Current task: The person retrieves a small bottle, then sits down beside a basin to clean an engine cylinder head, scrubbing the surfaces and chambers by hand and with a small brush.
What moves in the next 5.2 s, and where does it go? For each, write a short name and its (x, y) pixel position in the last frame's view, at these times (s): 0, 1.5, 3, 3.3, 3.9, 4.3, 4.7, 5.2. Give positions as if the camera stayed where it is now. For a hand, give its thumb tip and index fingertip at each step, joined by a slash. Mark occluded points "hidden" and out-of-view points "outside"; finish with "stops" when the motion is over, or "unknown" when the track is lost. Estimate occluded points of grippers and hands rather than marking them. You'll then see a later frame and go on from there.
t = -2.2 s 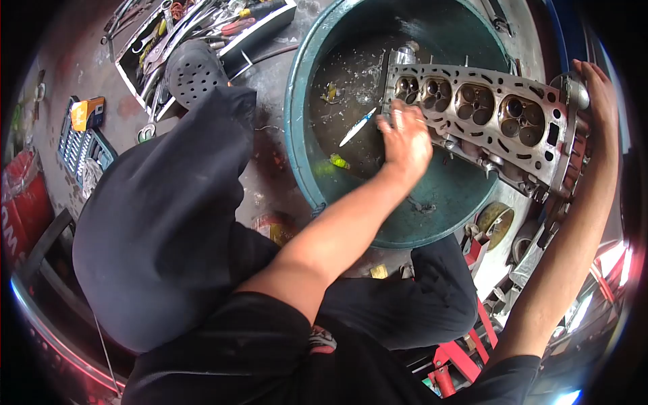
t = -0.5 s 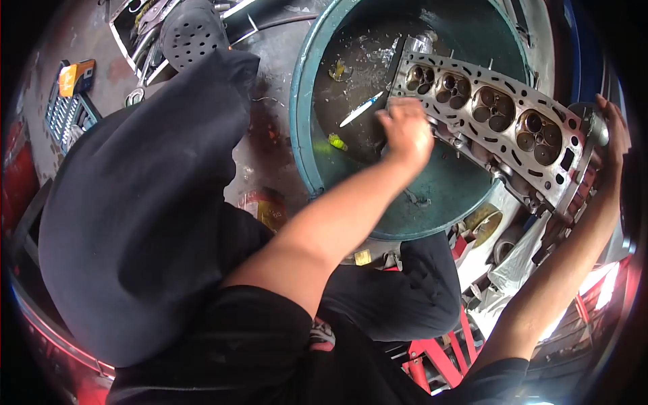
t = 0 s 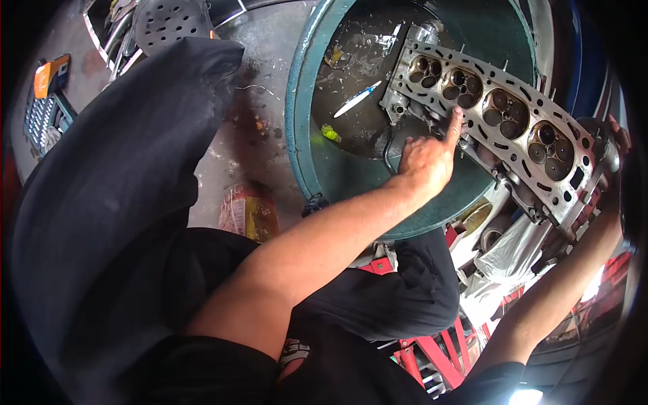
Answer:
left hand: (438, 158)/(446, 111) (450, 123)/(446, 98) (406, 91)/(401, 71) (409, 82)/(403, 61) (412, 84)/(403, 67) (427, 54)/(421, 38) (432, 72)/(432, 52) (460, 76)/(451, 48)

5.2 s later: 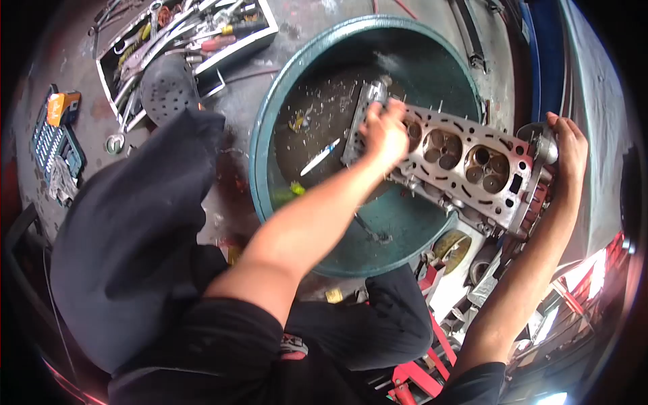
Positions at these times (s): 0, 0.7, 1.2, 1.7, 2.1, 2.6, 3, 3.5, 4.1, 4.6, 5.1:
left hand: (402, 125)/(394, 101) (355, 117)/(351, 102) (374, 165)/(373, 141) (376, 170)/(383, 141) (408, 200)/(407, 159) (345, 83)/(339, 72) (351, 122)/(345, 116) (412, 181)/(412, 158) (387, 182)/(381, 160) (381, 154)/(380, 139) (375, 157)/(369, 144)
right hand: (554, 114)/(550, 120) (564, 121)/(559, 117) (571, 151)/(565, 143) (568, 151)/(558, 152) (566, 153)/(554, 157) (569, 151)/(558, 154) (562, 150)/(550, 153) (563, 153)/(551, 157) stops

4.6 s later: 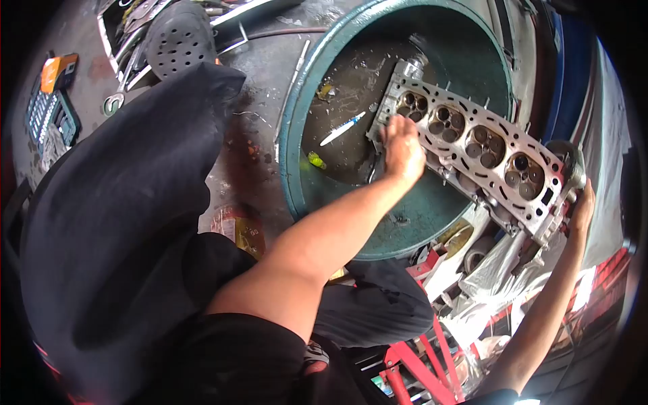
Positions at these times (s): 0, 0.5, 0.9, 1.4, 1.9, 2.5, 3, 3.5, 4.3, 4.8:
left hand: (418, 137)/(417, 122) (407, 139)/(402, 124) (460, 126)/(457, 101) (445, 123)/(444, 101) (462, 122)/(454, 101) (435, 122)/(449, 100) (429, 125)/(447, 105) (409, 105)/(405, 86) (458, 119)/(453, 97) (393, 107)/(384, 86)

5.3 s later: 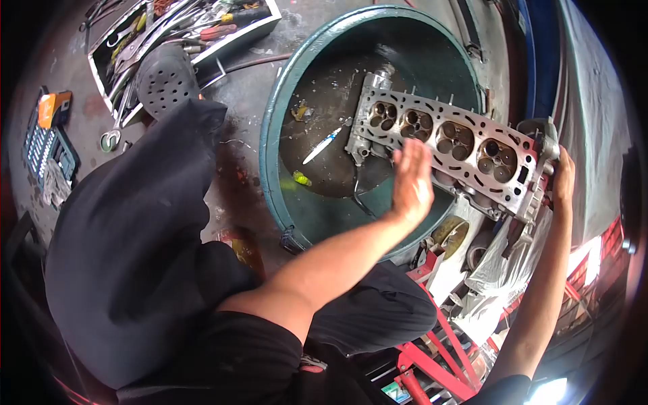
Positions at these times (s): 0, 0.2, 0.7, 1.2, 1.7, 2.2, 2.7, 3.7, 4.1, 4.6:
left hand: (415, 162)/(419, 141) (408, 157)/(404, 140) (467, 196)/(475, 175) (497, 230)/(511, 205) (511, 211)/(525, 188) (512, 166)/(522, 147) (439, 144)/(452, 120) (406, 107)/(404, 99) (423, 122)/(432, 101) (367, 117)/(366, 109)

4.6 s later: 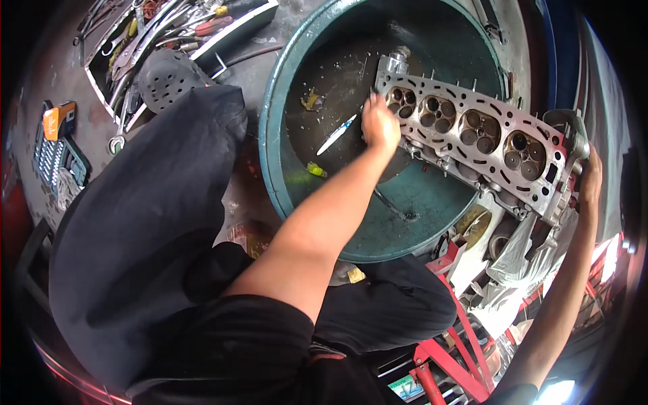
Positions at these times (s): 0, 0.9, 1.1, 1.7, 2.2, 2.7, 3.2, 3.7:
left hand: (384, 104)/(382, 95) (451, 165)/(450, 142) (426, 150)/(423, 130) (506, 210)/(518, 189) (524, 222)/(539, 200) (543, 202)/(559, 179) (543, 199)/(561, 176) (544, 186)/(562, 166)

